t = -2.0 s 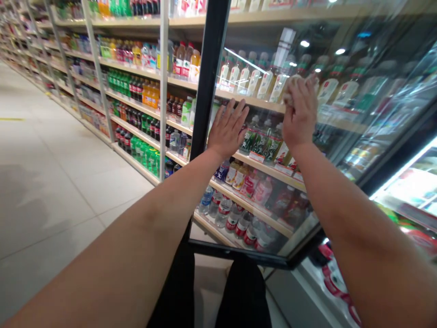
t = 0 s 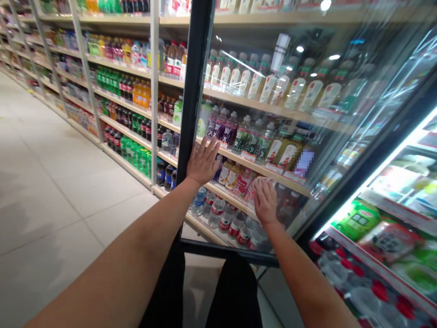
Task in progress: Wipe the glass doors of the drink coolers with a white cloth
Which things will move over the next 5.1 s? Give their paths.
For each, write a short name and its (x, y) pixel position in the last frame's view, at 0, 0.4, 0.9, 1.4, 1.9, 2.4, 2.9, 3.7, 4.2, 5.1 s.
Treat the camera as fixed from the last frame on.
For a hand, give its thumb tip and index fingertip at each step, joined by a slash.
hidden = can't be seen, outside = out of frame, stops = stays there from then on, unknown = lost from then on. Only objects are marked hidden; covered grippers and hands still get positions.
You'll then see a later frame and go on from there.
white cloth: (260, 185) (249, 203) (325, 120) (291, 172) (272, 205) (350, 111) (322, 168) (317, 186) (386, 82) (300, 217)
left hand: (218, 160)/(219, 143) (218, 161)/(219, 143) (218, 161)/(219, 143) (218, 162)/(219, 145) (215, 167)/(216, 151) stops
right hand: (257, 194)/(256, 183) (254, 214)/(244, 204) (321, 133)/(323, 116) (287, 183)/(286, 168) (274, 218)/(267, 205) (348, 115)/(350, 100) (318, 177)/(321, 163) (315, 192)/(315, 180) (380, 79)/(396, 67) (292, 217)/(307, 210)

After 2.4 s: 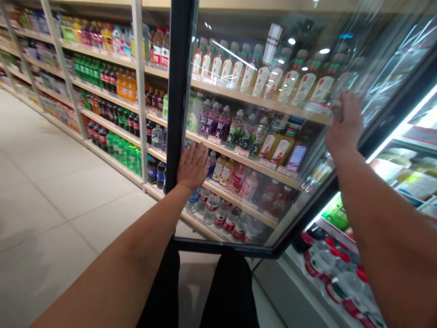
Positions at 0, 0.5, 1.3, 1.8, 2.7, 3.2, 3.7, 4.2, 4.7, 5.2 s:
white cloth: (341, 106) (313, 163) (309, 180) (376, 76) (292, 211) (217, 194) (272, 149) (230, 169) (243, 73) (214, 142)
right hand: (340, 110)/(341, 94) (309, 172)/(313, 158) (307, 186)/(307, 175) (371, 72)/(386, 60) (285, 212)/(299, 204) (221, 206)/(212, 194) (268, 159)/(267, 146) (235, 180)/(223, 170) (240, 91)/(235, 67) (217, 156)/(207, 139)

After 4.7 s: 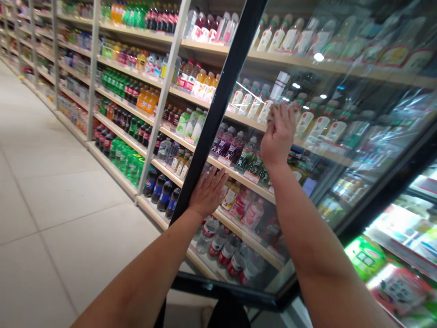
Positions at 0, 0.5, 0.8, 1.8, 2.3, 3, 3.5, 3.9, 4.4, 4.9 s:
white cloth: (279, 112) (239, 169) (257, 179) (256, 150) (226, 207) (269, 136) (240, 181) (278, 88) (252, 190) (275, 112)
left hand: (224, 190)/(227, 175) (228, 190)/(232, 174) (244, 189)/(257, 178) (249, 161)/(263, 153) (224, 213)/(232, 211) (264, 148)/(276, 140) (234, 182)/(248, 182) (279, 100)/(283, 93) (249, 195)/(258, 194) (272, 122)/(280, 118)
right hand: (272, 126)/(271, 106) (239, 183)/(233, 165) (261, 192)/(273, 176) (271, 198)/(277, 184) (267, 197)/(273, 182) (269, 199)/(274, 183) (268, 197)/(272, 181) (267, 197)/(272, 182) (269, 198)/(274, 182) (269, 198)/(276, 183)

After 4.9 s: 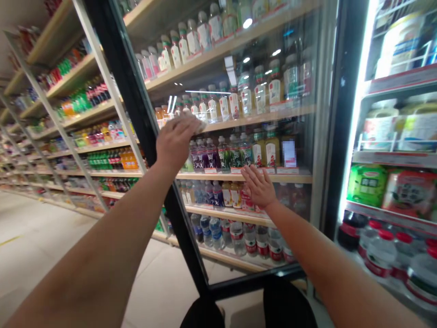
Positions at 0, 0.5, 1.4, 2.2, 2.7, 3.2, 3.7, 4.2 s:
white cloth: (190, 124) (196, 164) (192, 134) (178, 113) (219, 202) (215, 158) (216, 171) (221, 166)
left hand: (193, 132)/(201, 123) (195, 173)/(203, 164) (192, 144)/(196, 129) (180, 126)/(189, 109) (213, 211)/(226, 208) (213, 169)/(220, 156) (212, 190)/(214, 176) (207, 175)/(199, 156)
right hand: (247, 185)/(241, 171) (246, 185)/(241, 171) (247, 186)/(241, 172) (248, 185)/(241, 173) (249, 185)/(242, 172) (247, 185)/(241, 172) (221, 192)/(210, 181) (228, 182)/(216, 176)

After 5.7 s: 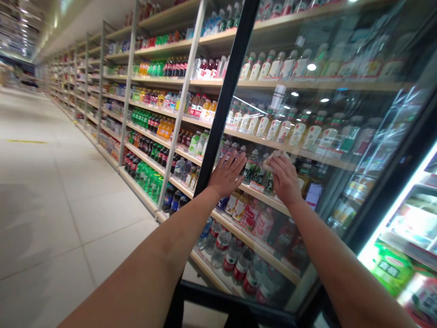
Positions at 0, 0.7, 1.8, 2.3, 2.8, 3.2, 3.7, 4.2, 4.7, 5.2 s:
white cloth: (274, 161) (277, 161) (310, 133) (259, 196) (315, 149) (291, 193) (296, 190) (298, 200) (304, 191) (325, 169)
right hand: (276, 171)/(271, 159) (279, 166)/(276, 154) (309, 139)/(309, 127) (264, 206)/(254, 198) (308, 156)/(310, 144) (288, 204)/(290, 190) (298, 202)/(293, 188) (291, 207)/(298, 193) (297, 197)/(305, 184) (319, 173)/(332, 162)

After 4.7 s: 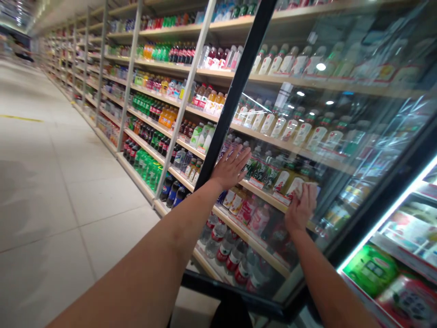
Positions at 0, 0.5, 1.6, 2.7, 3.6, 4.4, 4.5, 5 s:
white cloth: (305, 190) (327, 171) (289, 202) (268, 180) (273, 172) (279, 157) (289, 148) (292, 148)
right hand: (297, 196)/(306, 184) (321, 174)/(334, 165) (284, 214)/(285, 200) (271, 187)/(265, 174) (273, 178)/(266, 168) (278, 160)/(273, 152) (284, 155)/(281, 148) (288, 151)/(285, 146)

